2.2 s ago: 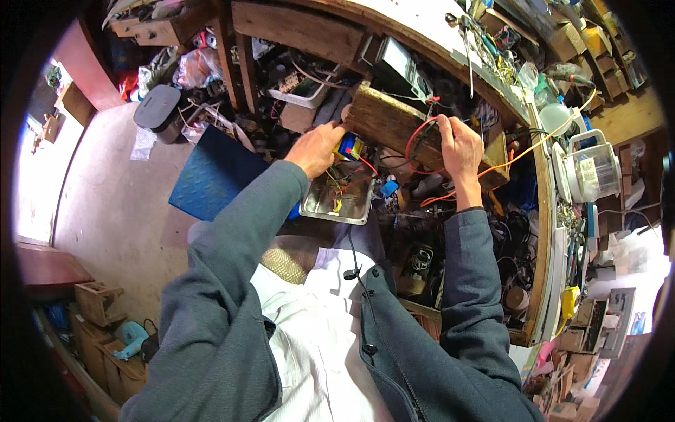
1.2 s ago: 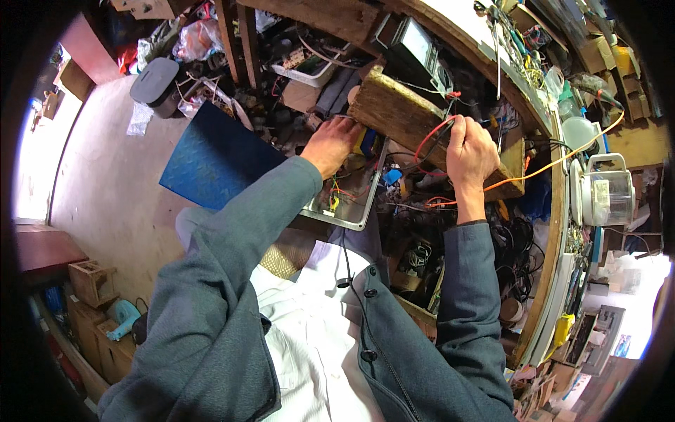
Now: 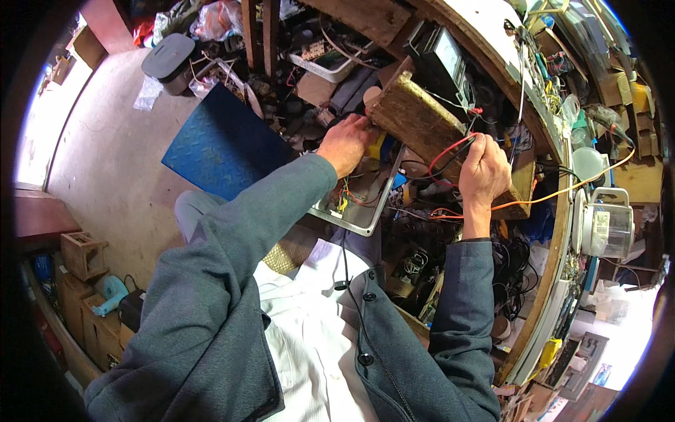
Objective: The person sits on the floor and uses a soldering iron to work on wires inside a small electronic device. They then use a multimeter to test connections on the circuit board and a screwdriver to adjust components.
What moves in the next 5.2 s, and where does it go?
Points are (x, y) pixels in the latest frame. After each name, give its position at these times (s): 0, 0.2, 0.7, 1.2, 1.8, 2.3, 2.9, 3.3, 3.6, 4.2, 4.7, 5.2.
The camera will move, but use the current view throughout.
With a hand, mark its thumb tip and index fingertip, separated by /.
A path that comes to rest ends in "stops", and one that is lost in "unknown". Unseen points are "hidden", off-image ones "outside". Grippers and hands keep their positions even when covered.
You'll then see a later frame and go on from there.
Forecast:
left hand: (362, 146)/(378, 133) (363, 147)/(379, 133) (366, 151)/(380, 131) (367, 152)/(380, 135) (364, 151)/(382, 134) (363, 151)/(382, 135) (343, 136)/(369, 135) (351, 143)/(367, 135) (357, 146)/(369, 136) (371, 140)/(365, 127) (370, 141)/(362, 137) (372, 139)/(365, 134)

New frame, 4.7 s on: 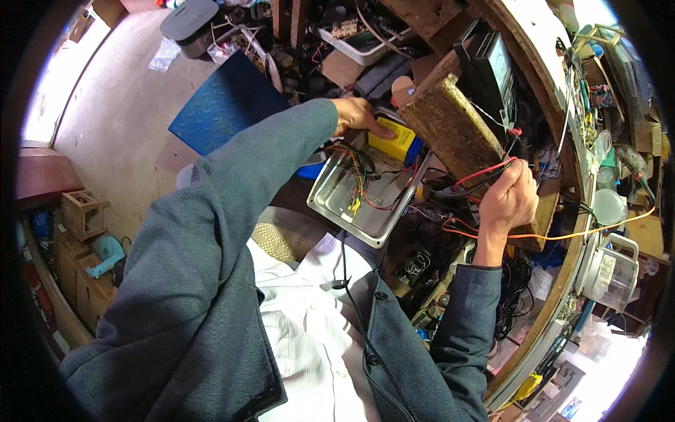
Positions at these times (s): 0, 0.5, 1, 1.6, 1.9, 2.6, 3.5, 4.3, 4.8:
scale indicator front panel with orange keypad and circuit board: (316, 156) (316, 156) (316, 156) (316, 156) (302, 162) (279, 150) (283, 100) (327, 162) (330, 171)
red and black test leads: (479, 177) (478, 174) (477, 172) (481, 172) (484, 172) (491, 169) (491, 183) stops
left hand: (393, 137)/(385, 130) (396, 136)/(389, 128) (385, 133)/(381, 118) (270, 129)/(258, 140) (289, 146)/(298, 153) (269, 145)/(281, 143) (280, 156)/(265, 119) (310, 176)/(294, 139) (305, 172)/(304, 145)
right hand: (517, 161)/(507, 165) (515, 159)/(506, 164) (513, 157)/(506, 159) (516, 157)/(510, 158) (518, 157)/(513, 159) (520, 153)/(516, 157) (266, 107)/(315, 103) (396, 156)/(389, 143) (396, 173)/(389, 152)

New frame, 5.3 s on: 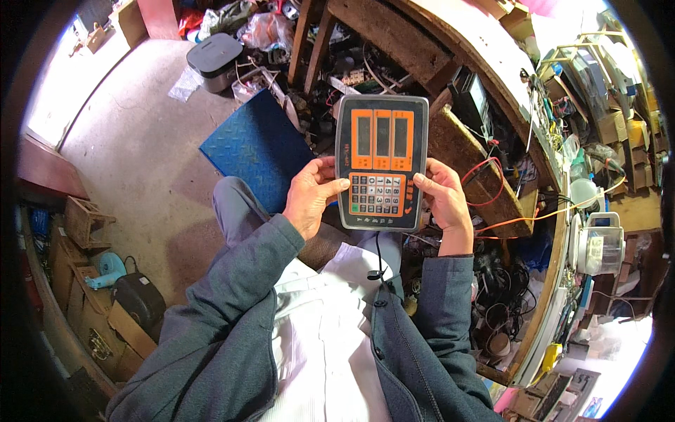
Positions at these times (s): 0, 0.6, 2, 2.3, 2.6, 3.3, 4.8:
scale indicator front panel with orange keypad and circuit board: (381, 162) (358, 159) (325, 153) (323, 155) (322, 155) (324, 154) (324, 160)
left hand: (347, 180)/(340, 162) (340, 149)/(359, 166) (318, 155)/(345, 161) (316, 156)/(345, 163) (314, 157)/(343, 164) (319, 158)/(344, 164) (323, 155)/(348, 162)
right hand: (415, 176)/(409, 161) (392, 184)/(376, 158) (380, 194)/(389, 190) (413, 185)/(420, 183) (482, 172)/(481, 180) (492, 177)/(487, 166) (505, 170)/(509, 164)

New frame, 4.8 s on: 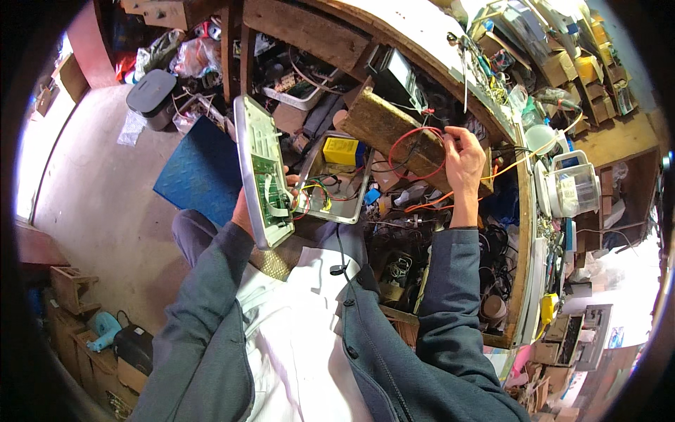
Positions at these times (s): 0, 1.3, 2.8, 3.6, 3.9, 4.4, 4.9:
left hand: (260, 168)/(286, 168) (248, 156)/(292, 160) (251, 162)/(287, 159) (242, 170)/(279, 162) (251, 169)/(279, 163) stops
right hand: (447, 136)/(449, 129) (441, 136)/(441, 134) (304, 215)/(309, 214) (433, 154)/(435, 152) (445, 135)/(447, 130) (435, 125)/(439, 124) (451, 133)/(451, 131)

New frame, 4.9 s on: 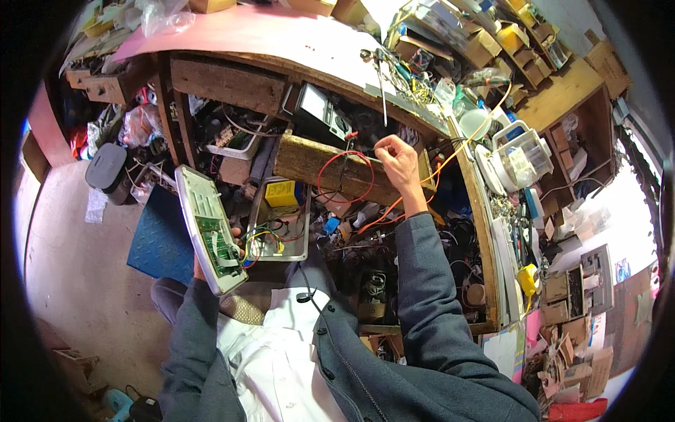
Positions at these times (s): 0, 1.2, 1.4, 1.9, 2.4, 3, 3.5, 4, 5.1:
scale indicator front panel with orange keypad and circuit board: (211, 229) (217, 226) (220, 224) (240, 216) (260, 213) (264, 209) (264, 209) (262, 211) (235, 225)
left hand: (205, 230)/(228, 224) (212, 226)/(233, 223) (211, 226)/(234, 224) (213, 209)/(237, 216) (212, 215)/(237, 216) stops
right hand: (380, 148)/(380, 146) (336, 198)/(339, 195) (286, 264)/(296, 251) (288, 258)/(291, 250) (295, 261)/(287, 247) (289, 264)/(287, 246) (287, 262)/(286, 244) (289, 264)/(286, 248) (283, 260)/(292, 255)

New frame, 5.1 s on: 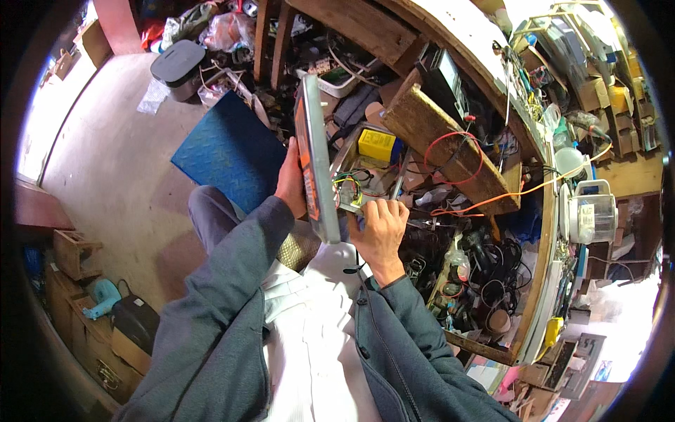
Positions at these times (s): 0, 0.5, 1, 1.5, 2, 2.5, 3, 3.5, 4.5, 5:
scale indicator front panel with orange keypad and circuit board: (315, 158) (286, 162) (288, 155) (284, 158) (282, 157) (280, 164) (282, 161) (281, 164) (274, 170) (275, 170)
left hand: (295, 139)/(319, 154) (284, 151)/(318, 148) (284, 153)/(321, 153) (290, 148)/(325, 148) (267, 143)/(307, 143) (249, 154)/(271, 149) (268, 170)/(270, 158) (267, 171)/(269, 158) (256, 175)/(264, 162) (260, 174)/(267, 162)
right hand: (354, 214)/(367, 212) (351, 213)/(364, 210) (353, 214)/(365, 210) (317, 229)/(319, 217) (318, 230)/(320, 223) (319, 228)/(320, 223) (320, 230)/(321, 226) (309, 229)/(314, 223) (486, 134)/(492, 130) (506, 101)/(500, 97)

